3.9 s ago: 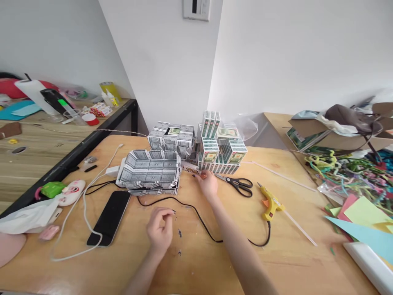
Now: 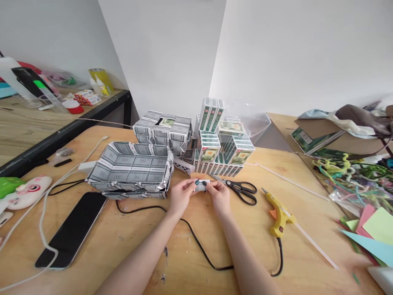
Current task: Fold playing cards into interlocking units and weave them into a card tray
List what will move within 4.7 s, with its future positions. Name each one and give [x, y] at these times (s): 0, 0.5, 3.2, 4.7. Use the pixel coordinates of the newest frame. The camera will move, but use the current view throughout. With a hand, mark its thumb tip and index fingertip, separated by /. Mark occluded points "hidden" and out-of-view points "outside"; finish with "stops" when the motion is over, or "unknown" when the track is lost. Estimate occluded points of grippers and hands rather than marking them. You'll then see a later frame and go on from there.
left hand: [197, 184]/[197, 180] [198, 183]/[197, 181] [208, 199]/[203, 185] [198, 184]/[199, 182]

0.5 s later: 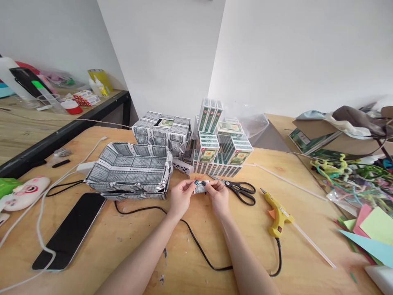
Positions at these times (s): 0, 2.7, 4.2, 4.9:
left hand: [197, 183]/[197, 181] [207, 198]/[202, 185] [197, 184]/[198, 182] [197, 183]/[199, 184]
right hand: [206, 183]/[208, 183] [208, 181]/[208, 185] [202, 186]/[201, 189] [202, 186]/[201, 189]

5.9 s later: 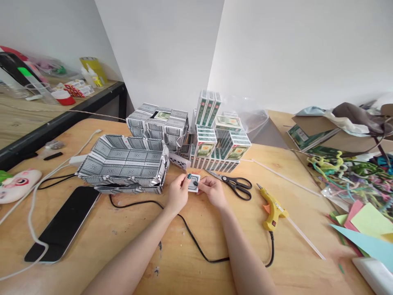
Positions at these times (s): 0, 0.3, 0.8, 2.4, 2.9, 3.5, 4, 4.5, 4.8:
queen of clubs playing card: [193, 183] [193, 182] [195, 179] [196, 177] [196, 177] [204, 171] stops
right hand: [197, 183]/[198, 186] [196, 183]/[198, 187] [199, 179]/[200, 183] [201, 178]/[201, 180] [201, 178]/[201, 181] [204, 177]/[204, 179] [206, 175]/[206, 176] [208, 175]/[209, 176] [208, 175]/[209, 177]

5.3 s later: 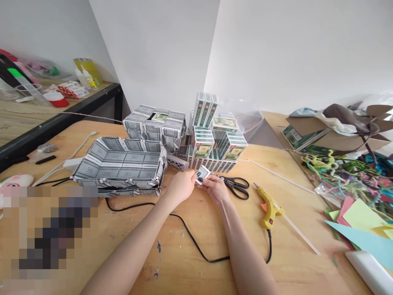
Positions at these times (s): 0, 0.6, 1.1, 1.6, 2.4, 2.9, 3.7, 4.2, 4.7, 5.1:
queen of clubs playing card: [202, 175] [201, 175] [200, 177] [200, 177] [199, 179] [195, 183] [195, 185] [197, 185] [199, 182] [201, 182]

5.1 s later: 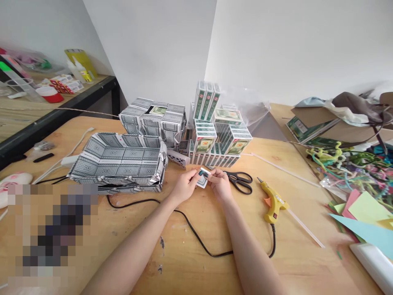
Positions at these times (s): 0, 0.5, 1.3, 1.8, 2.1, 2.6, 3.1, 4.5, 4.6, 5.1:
left hand: [200, 175]/[199, 184] [202, 178]/[196, 189] [203, 177]/[200, 186] [203, 178]/[202, 187] [201, 175]/[199, 184] [199, 173]/[196, 182] [196, 173]/[193, 183] [195, 172]/[191, 182] [195, 172]/[191, 183] [199, 174]/[193, 186]
right hand: [206, 176]/[210, 177] [207, 175]/[211, 176] [211, 172]/[214, 174] [209, 172]/[212, 174] [206, 173]/[207, 175] [202, 175]/[206, 179] [199, 180]/[200, 184] [197, 181]/[202, 188] [197, 182]/[202, 189] [201, 176]/[204, 184]

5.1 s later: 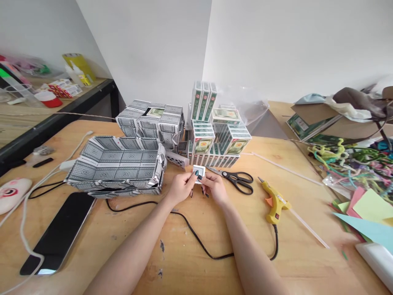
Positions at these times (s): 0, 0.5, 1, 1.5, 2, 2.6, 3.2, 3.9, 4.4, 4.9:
queen of clubs playing card: [198, 175] [200, 174] [198, 190] [196, 203] stops
king playing card: hidden hidden hidden hidden [193, 169] [196, 173] [200, 182] [194, 180] [193, 182] [194, 183]
left hand: [198, 175]/[192, 187] [201, 175]/[193, 187] [191, 169]/[184, 184] [185, 171]/[184, 179] [201, 185]/[198, 190] [189, 173]/[189, 169] [199, 202]/[193, 169] [194, 191]/[189, 169] [194, 189]/[187, 175] [192, 185]/[191, 177]
right hand: [200, 177]/[204, 185] [206, 170]/[206, 179] [201, 177]/[208, 187] [200, 176]/[204, 185] [201, 174]/[195, 174] [200, 176]/[203, 175] [206, 187]/[205, 170] [201, 192]/[202, 173] [197, 195]/[202, 177] [200, 187]/[202, 179]

